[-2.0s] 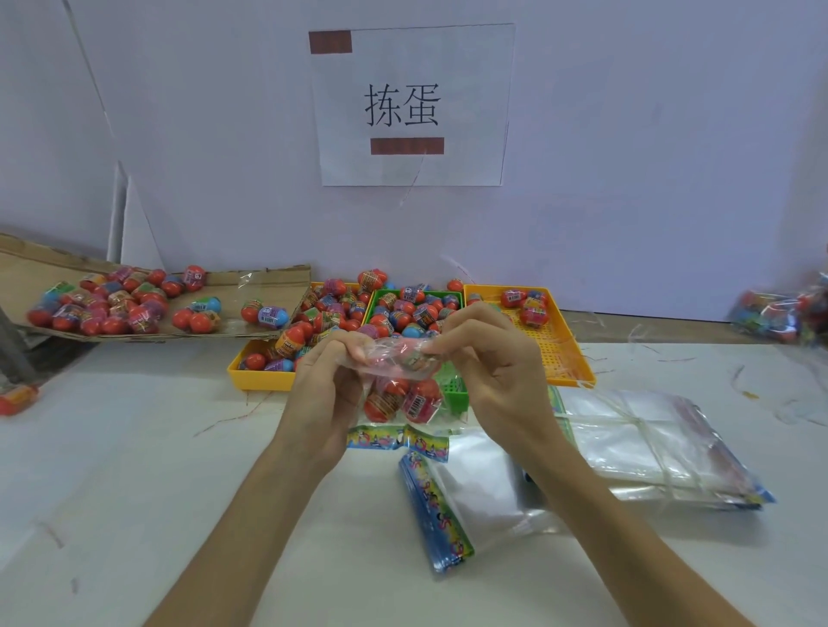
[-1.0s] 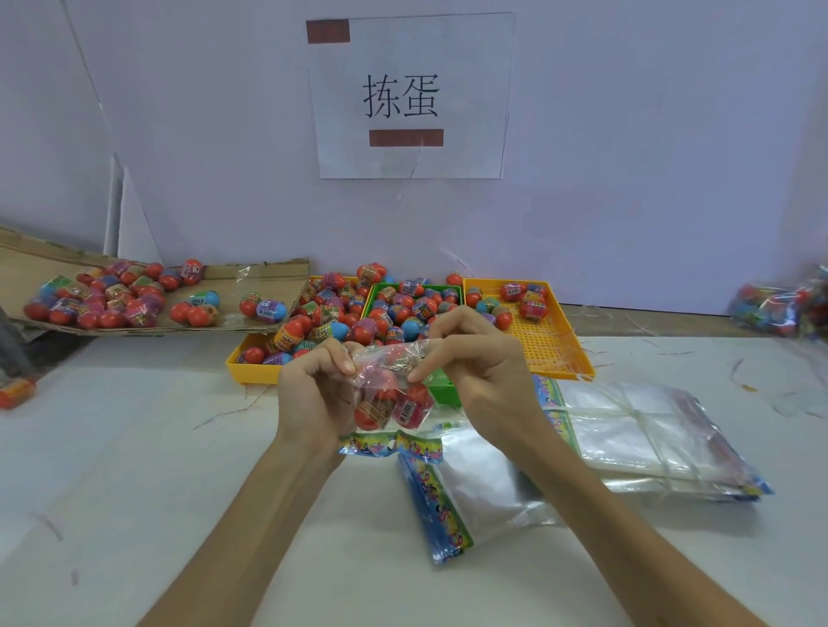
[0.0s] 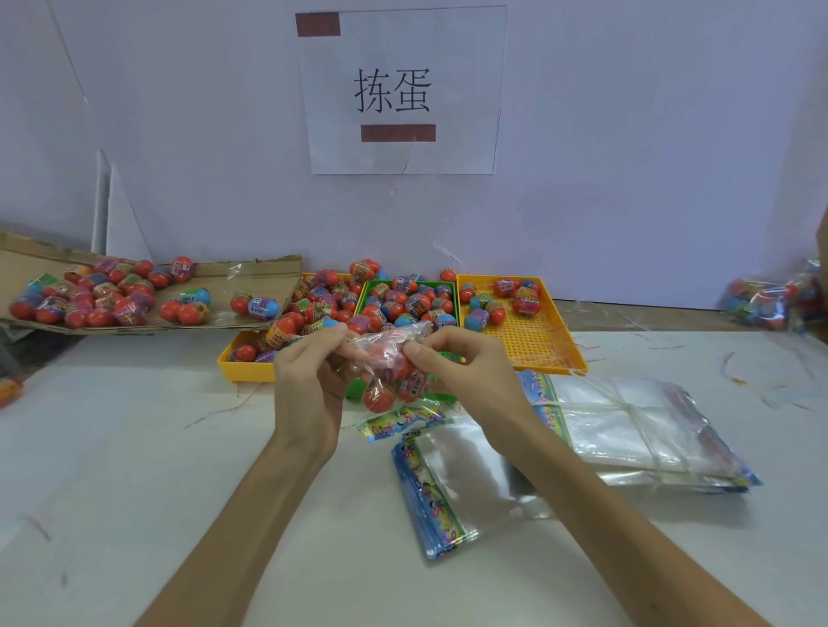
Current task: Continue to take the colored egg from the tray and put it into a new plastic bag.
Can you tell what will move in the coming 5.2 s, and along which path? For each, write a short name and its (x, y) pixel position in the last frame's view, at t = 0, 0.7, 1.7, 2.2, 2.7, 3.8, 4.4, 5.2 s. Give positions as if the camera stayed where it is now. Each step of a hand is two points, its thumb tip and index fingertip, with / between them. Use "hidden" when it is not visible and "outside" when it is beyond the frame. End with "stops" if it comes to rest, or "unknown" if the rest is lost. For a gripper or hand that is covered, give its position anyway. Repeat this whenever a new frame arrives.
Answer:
clear plastic bag of red toy eggs: (393, 375) (402, 365) (406, 355) (406, 352) (413, 356) (416, 377) (407, 374) (390, 359)
left hand: (341, 325)/(369, 353) (321, 310)/(356, 321) (198, 320)/(235, 309) (385, 339)/(386, 374) (388, 360)/(394, 365) (401, 373)/(403, 363) (399, 371)/(394, 361) (390, 371)/(380, 360)
right hand: (402, 346)/(412, 363) (411, 352)/(426, 353) (419, 346)/(432, 346) (418, 346)/(431, 345) (432, 330)/(439, 326) (418, 366)/(402, 355) (401, 343)/(382, 361) (383, 362)/(364, 369)

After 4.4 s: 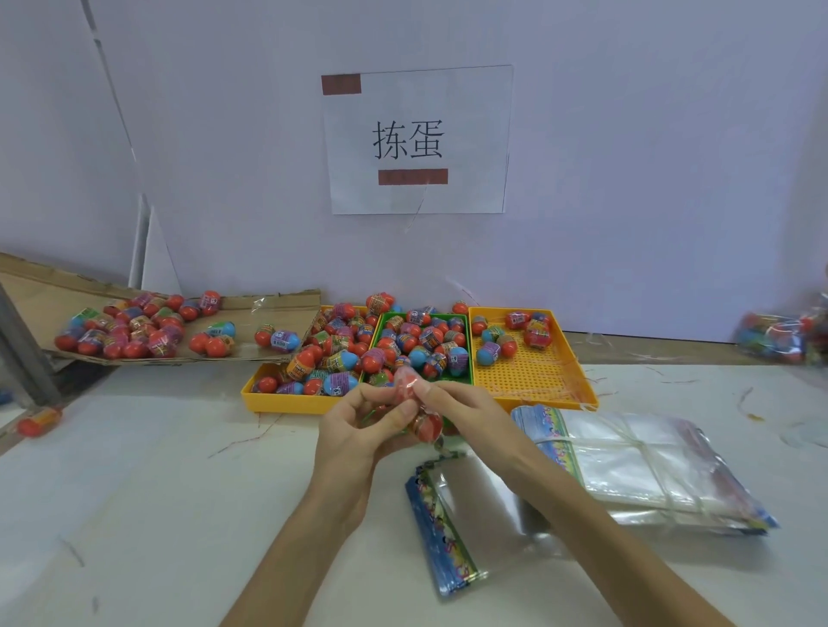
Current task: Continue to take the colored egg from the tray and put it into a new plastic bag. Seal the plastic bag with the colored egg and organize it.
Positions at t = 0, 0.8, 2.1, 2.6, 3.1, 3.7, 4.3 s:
clear plastic bag of red toy eggs: (420, 408) (404, 394) hidden hidden hidden hidden hidden
clear plastic bag with colorful header: (486, 515) (486, 515) (486, 515) (486, 515) (487, 509) (449, 461) (425, 406)
left hand: (413, 406)/(408, 395) (404, 407)/(395, 395) (356, 392)/(368, 386) (437, 440)/(439, 448) (437, 452)/(431, 462) (401, 406)/(407, 412) (404, 408)/(414, 408)
right hand: (415, 380)/(397, 396) (398, 398)/(380, 403) (633, 316)/(638, 307) (505, 387)/(495, 390) (501, 382)/(490, 390) (456, 416)/(445, 379) (446, 405)/(465, 404)

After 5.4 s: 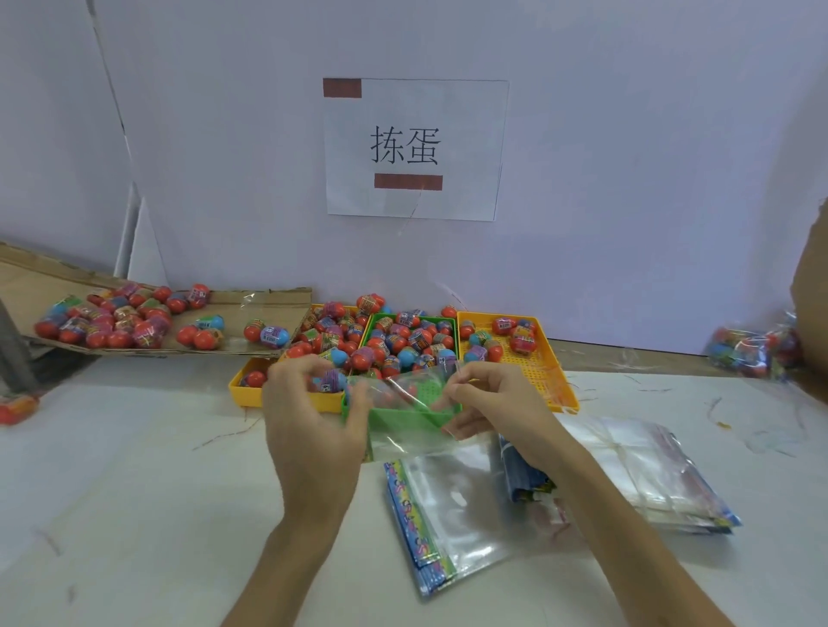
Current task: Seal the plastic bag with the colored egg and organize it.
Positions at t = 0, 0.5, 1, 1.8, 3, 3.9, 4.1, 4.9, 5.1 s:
clear plastic bag with colorful header: (404, 414) (409, 400) (405, 403) (417, 395) (378, 403) (389, 380) (403, 377) (406, 420) (411, 426)
red egg with blue-purple wrapper: hidden hidden hidden hidden (429, 383) (431, 368) (435, 367) (450, 363) (447, 358)
left hand: (367, 377)/(338, 370) (423, 412)/(401, 443) (408, 407)/(390, 445) (427, 413)/(400, 448) (389, 396)/(372, 442) (427, 417)/(429, 414) (398, 401)/(404, 396) (384, 387)/(389, 370) (407, 407)/(399, 370)
right hand: (447, 389)/(448, 397) (440, 393)/(438, 395) (443, 366)/(431, 374) (448, 395)/(459, 396) (428, 389)/(415, 373) (439, 350)/(421, 363) (443, 348)/(429, 362) (451, 333)/(437, 354) (456, 331)/(436, 350)

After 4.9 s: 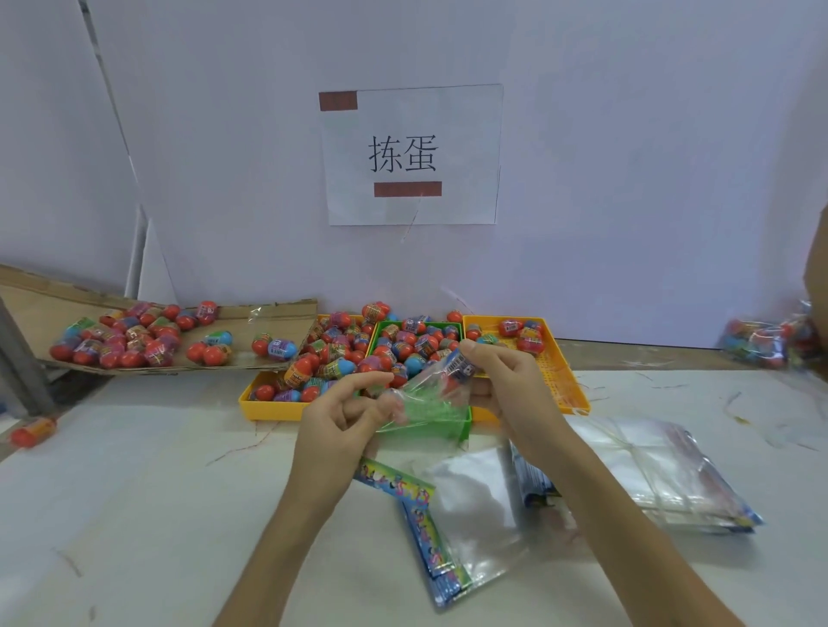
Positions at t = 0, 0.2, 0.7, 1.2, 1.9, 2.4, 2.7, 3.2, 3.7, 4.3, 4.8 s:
clear plastic bag with colorful header: (414, 429) (419, 435) (411, 431) (421, 487) (399, 468) (393, 464) (393, 462) (387, 455) (393, 442) (389, 435) (358, 414)
red egg with blue-purple wrapper: (455, 370) (453, 365) (444, 374) (442, 409) (420, 434) (420, 435) (424, 443) (418, 460) (411, 449) (418, 454) (374, 427)
left hand: (391, 397)/(395, 379) (415, 416)/(405, 379) (376, 396)/(399, 405) (406, 413)/(429, 413) (389, 402)/(410, 389) (379, 394)/(400, 380) (395, 406)/(406, 390) (381, 401)/(400, 393) (395, 413)/(414, 410) (399, 407)/(417, 403) (348, 391)/(364, 386)
right hand: (456, 340)/(443, 361) (460, 337)/(441, 357) (450, 353)/(436, 367) (431, 380)/(446, 416) (413, 403)/(406, 416) (414, 428)/(412, 422) (418, 429)/(420, 424) (413, 438)/(412, 433) (412, 444)/(413, 427) (415, 419)/(421, 429) (437, 390)/(428, 379)

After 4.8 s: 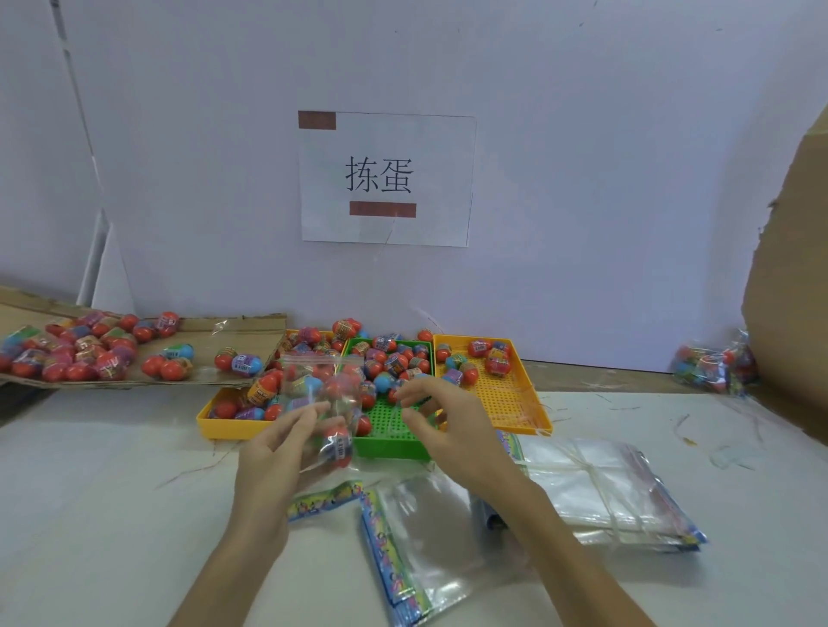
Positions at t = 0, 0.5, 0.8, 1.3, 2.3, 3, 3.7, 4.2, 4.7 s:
clear plastic bag with colorful header: (323, 433) (352, 457) (353, 455) (354, 462) (298, 417) (355, 427) (358, 432) (351, 440) (352, 448)
red egg with blue-purple wrapper: (339, 447) (366, 471) (362, 479) (370, 490) (325, 437) (364, 452) (364, 460) (359, 470) (354, 475)
red egg with dark printed wrapper: hidden hidden hidden hidden (385, 385) (390, 380) (356, 399) (354, 430) (341, 453)
left hand: (314, 410)/(331, 404) (352, 425)/(369, 417) (352, 425)/(369, 417) (355, 420)/(373, 416) (281, 398)/(302, 390) (352, 411)/(366, 393) (352, 415)/(358, 393) (347, 408)/(368, 395) (345, 404)/(367, 399)
right hand: (404, 409)/(395, 398) (366, 433)/(372, 366) (362, 455)/(354, 397) (373, 445)/(348, 406) (381, 386)/(371, 374) (365, 381)/(380, 373) (369, 399)/(363, 385) (361, 437)/(349, 408) (354, 436)/(352, 432)

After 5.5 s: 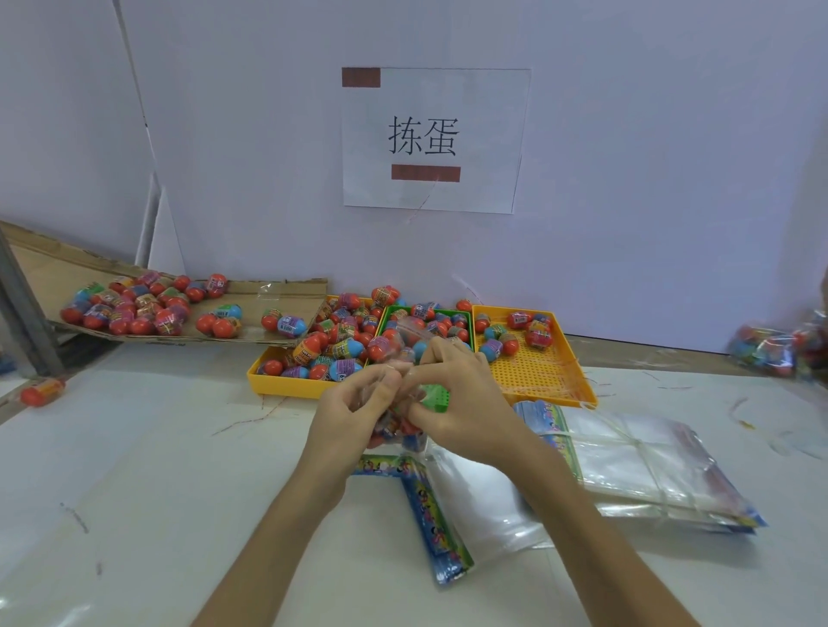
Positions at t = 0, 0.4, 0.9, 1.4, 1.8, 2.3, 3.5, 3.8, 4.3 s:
clear plastic bag with colorful header: (400, 407) (406, 384) (324, 359) (309, 356) (334, 356) (370, 384) (410, 378) (425, 390) (420, 408)
red egg with blue-purple wrapper: (411, 433) (418, 406) (346, 375) (335, 373) (360, 369) (396, 400) (414, 388) (435, 406) (430, 416)
red egg with dark printed wrapper: (383, 429) (382, 398) (310, 378) (298, 374) (325, 372) (356, 397) (381, 402) (400, 416) (395, 415)
red egg with orange wrapper: hidden hidden (387, 370) (383, 369) (406, 355) (452, 373) (483, 349) (475, 336) (420, 367)
left hand: (395, 367)/(414, 359) (406, 386)/(408, 367) (330, 368)/(324, 360) (313, 366)/(308, 360) (348, 363)/(335, 356) (395, 388)/(398, 384) (424, 405)/(411, 378) (439, 429)/(435, 395) (439, 407)/(441, 396)
right hand: (398, 395)/(386, 397) (426, 349)/(424, 329) (400, 374)/(400, 351) (376, 386)/(373, 363) (393, 364)/(396, 357) (445, 338)/(436, 359) (456, 332)/(455, 338) (479, 316)/(481, 312) (431, 351)/(431, 347)

